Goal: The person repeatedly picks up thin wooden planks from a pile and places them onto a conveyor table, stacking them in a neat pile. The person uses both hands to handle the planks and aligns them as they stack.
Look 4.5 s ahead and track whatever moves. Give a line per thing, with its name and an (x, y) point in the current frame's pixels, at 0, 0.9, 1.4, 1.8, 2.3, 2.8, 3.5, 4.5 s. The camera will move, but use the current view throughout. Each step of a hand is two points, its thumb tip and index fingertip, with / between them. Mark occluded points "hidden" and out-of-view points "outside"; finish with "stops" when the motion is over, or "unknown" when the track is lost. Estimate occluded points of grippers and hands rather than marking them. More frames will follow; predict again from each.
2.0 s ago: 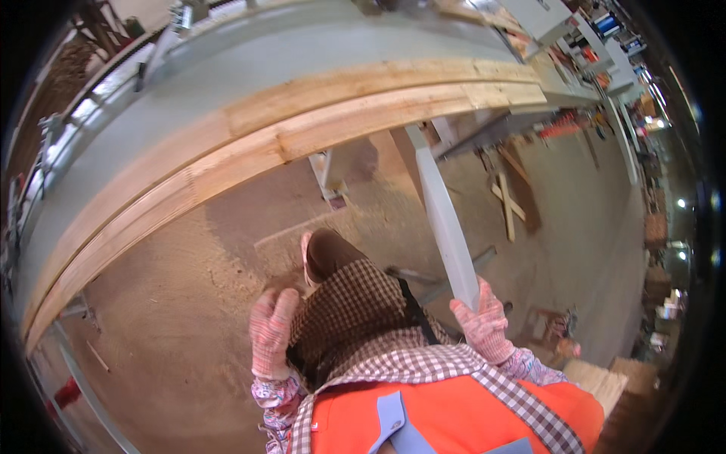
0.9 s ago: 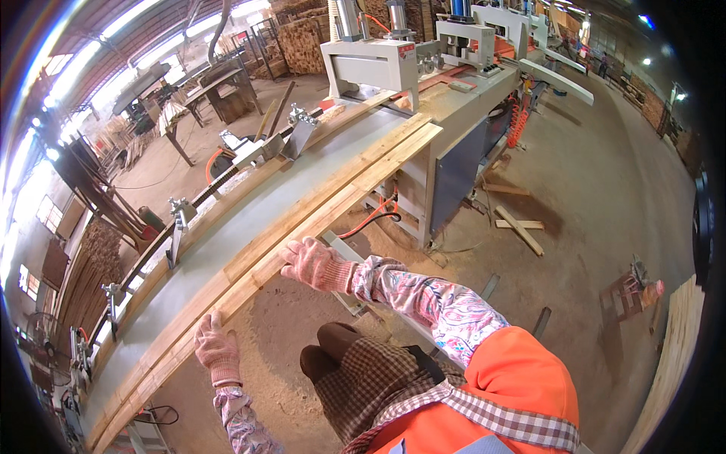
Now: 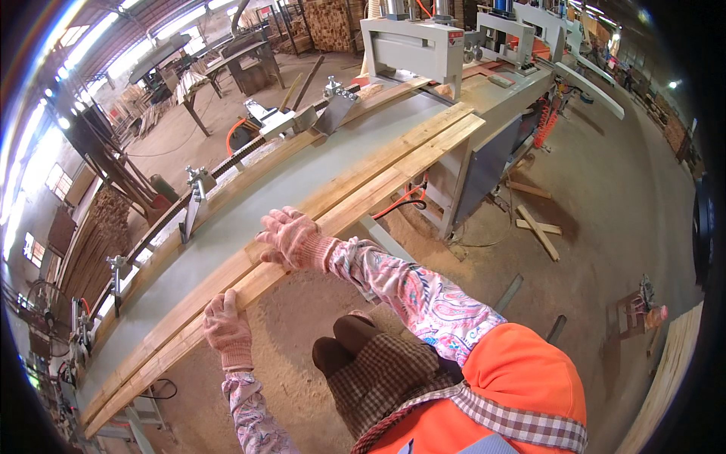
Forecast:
bundle of wooden planks: (270, 259) (293, 248) (306, 272) (310, 264) (303, 259) (309, 261) (268, 286) (224, 324)
thin wooden plank: (233, 184) (233, 184) (233, 184) (289, 232) (280, 240) (290, 240) (290, 240) hidden
left hand: (240, 312)/(230, 292) (332, 366)/(304, 351) (238, 329)/(209, 313) (213, 281)/(205, 279) (207, 301)/(199, 294) (251, 362)/(230, 332) (231, 356)/(207, 326) (233, 337)/(203, 310)
right hand: (264, 260)/(261, 235) (295, 292)/(283, 258) (309, 309)/(288, 272) (319, 305)/(297, 276) (311, 297)/(291, 280) (327, 292)/(307, 278) (305, 282)/(276, 274) (280, 282)/(289, 274)

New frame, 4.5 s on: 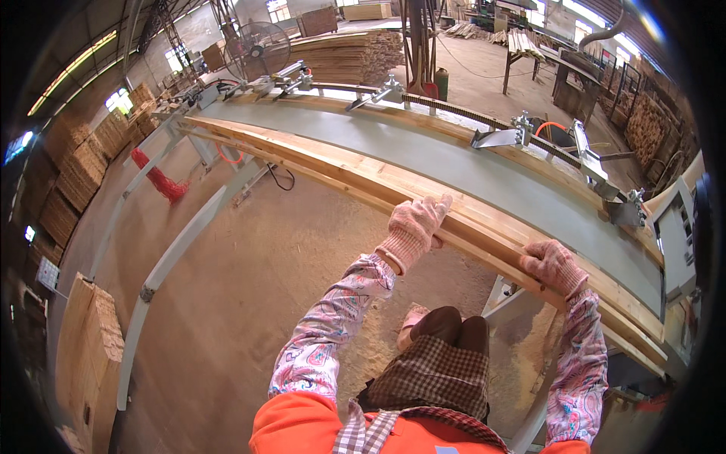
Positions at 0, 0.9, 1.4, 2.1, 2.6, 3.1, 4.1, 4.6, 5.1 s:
bundle of wooden planks: (459, 225) (522, 256) (510, 253) (522, 257) (539, 264) (538, 265) (541, 265) (541, 267) (531, 264)
thin wooden plank: (482, 142) (482, 142) (528, 229) hidden hidden hidden hidden hidden hidden
left hand: (434, 234)/(446, 194) (414, 227)/(442, 173) (408, 228)/(428, 192) (410, 229)/(432, 175) (415, 227)/(425, 186) (415, 233)/(426, 190) (413, 233)/(428, 189) (414, 231)/(427, 192) (437, 191)/(427, 184)
right hand: (522, 259)/(525, 261) (508, 235)/(512, 238) (500, 229)/(497, 202) (508, 226)/(516, 235) (537, 276)/(558, 260) (537, 276)/(558, 263) (523, 276)/(518, 252) (516, 275)/(529, 250) (564, 255)/(570, 249)

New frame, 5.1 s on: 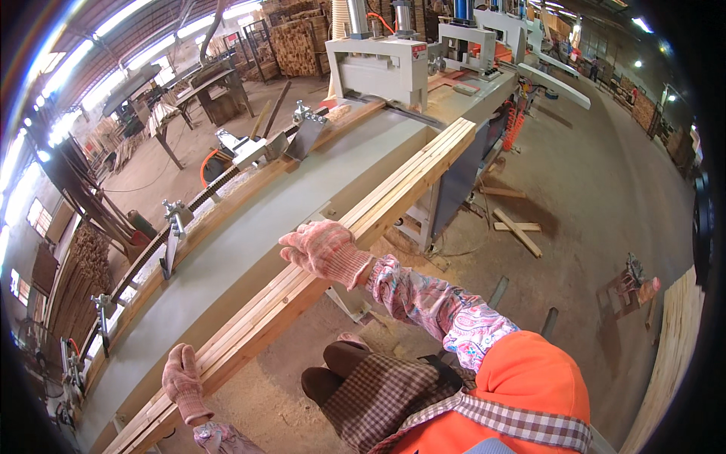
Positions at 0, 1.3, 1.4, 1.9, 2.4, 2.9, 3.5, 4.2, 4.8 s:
bundle of wooden planks: (286, 289) (296, 285) (295, 282) (305, 268) (316, 268) (249, 329) (224, 337) (213, 362) (207, 365)
thin wooden plank: (221, 210) (271, 271) (266, 269) hidden hidden hidden hidden hidden hidden
left hand: (188, 349)/(183, 350) (193, 335)/(188, 331) (185, 325)/(181, 332) (188, 320)/(186, 335) (201, 351)/(189, 340) (207, 354)/(202, 360) (207, 324)/(203, 334) (192, 383)/(195, 415) (192, 387)/(197, 398)
right hand: (286, 255)/(287, 242) (286, 253)/(284, 236) (284, 252)/(284, 234) (288, 253)/(301, 251) (278, 257)/(302, 258) (295, 262)/(296, 260) (297, 250)/(295, 237) (306, 255)/(300, 234) (309, 249)/(303, 229)

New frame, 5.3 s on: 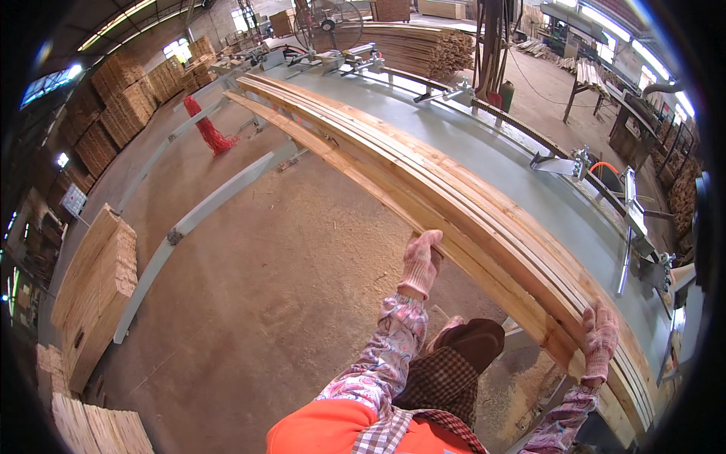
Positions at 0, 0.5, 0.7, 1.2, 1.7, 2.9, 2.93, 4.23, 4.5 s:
bundle of wooden planks: (471, 233) (477, 231) (477, 228) (570, 317) (579, 325) (566, 309) (566, 309) (568, 309) (576, 311)
thin wooden plank: (482, 195) (482, 195) (482, 195) (482, 195) (572, 275) hidden hidden hidden hidden
thin wooden plank: hidden hidden hidden hidden hidden (625, 237) (625, 237) (587, 277) (585, 277)
left hand: (434, 228)/(431, 223) (425, 221)/(450, 222) (430, 209)/(459, 223) (508, 270)/(534, 220) (517, 247)/(540, 234) (521, 216)/(499, 213) (523, 216)/(500, 212) (524, 219)/(519, 201) (528, 192)/(502, 190)
right hand: (588, 313)/(600, 301) (593, 315)/(602, 306) (593, 317)/(600, 308) (579, 299)/(590, 298) (573, 303)/(586, 298) (578, 303)/(590, 300) (579, 302)/(590, 300) (585, 297)/(591, 300) (586, 294)/(602, 286)

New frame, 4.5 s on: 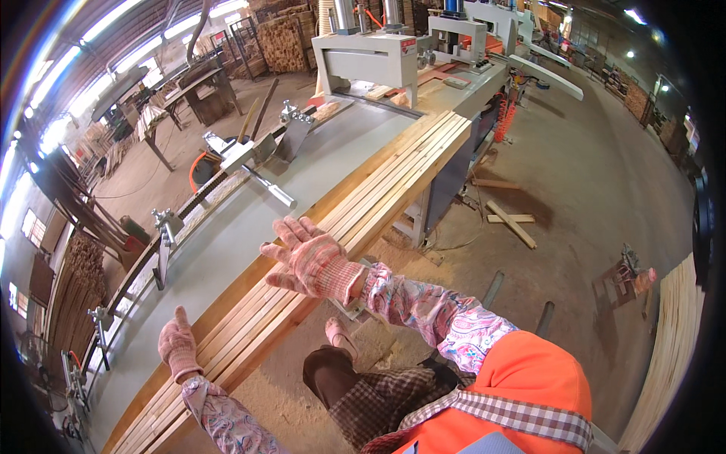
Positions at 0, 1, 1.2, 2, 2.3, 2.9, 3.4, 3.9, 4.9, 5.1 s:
bundle of wooden planks: (289, 286) (263, 308) (229, 347) (214, 355) (213, 356) (236, 342) (250, 323) (251, 327) (292, 286) (291, 285)
thin wooden plank: hidden hidden hidden (142, 302) (142, 302) (142, 302) (142, 302) (142, 302) (262, 265) (260, 263)
left hand: (179, 309)/(180, 330) (192, 331)/(191, 320) (195, 308)/(194, 313) (196, 310)/(194, 324) (194, 310)/(194, 323) (195, 307)/(193, 322) (193, 312)/(174, 308) (196, 310)/(168, 304) (185, 324)/(184, 322) (185, 323)/(185, 320)
right hand: (270, 277)/(269, 242) (271, 279)/(270, 252) (289, 261)/(284, 244) (284, 253)/(285, 241) (283, 257)/(284, 243) (279, 260)/(285, 245) (278, 270)/(282, 242) (279, 269)/(280, 241) (268, 273)/(271, 240) (268, 272)/(270, 238)

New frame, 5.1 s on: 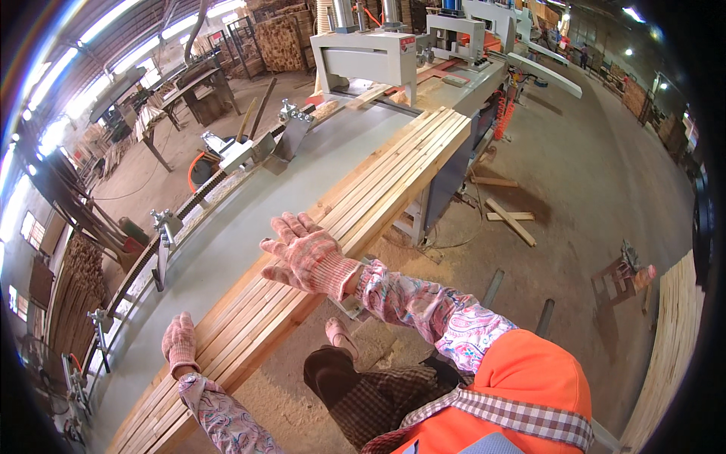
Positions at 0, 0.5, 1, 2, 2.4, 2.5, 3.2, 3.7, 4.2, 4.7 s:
bundle of wooden planks: (289, 286) (290, 288) (282, 287) (282, 365) (308, 330) (307, 332) (328, 341) (331, 340) (331, 340) (331, 334)
thin wooden plank: hidden hidden hidden (238, 260) (238, 260) (238, 260) (238, 260) (238, 260) (259, 274) (301, 327)
left hand: (184, 325)/(184, 322) (181, 326)/(182, 326) (179, 333)/(179, 333) (204, 388)/(204, 384) (200, 396)/(196, 398) (198, 392)/(196, 400) (205, 401)/(206, 408) (196, 389)/(194, 391) (196, 330)/(189, 327) (212, 350)/(215, 373)
right hand: (266, 273)/(268, 239) (268, 273)/(269, 239) (268, 286)/(270, 249) (313, 340)/(297, 307) (279, 323)/(301, 305) (281, 325)/(303, 310) (290, 333)/(311, 320) (291, 330)/(308, 313) (276, 324)/(301, 309) (264, 317)/(268, 293)

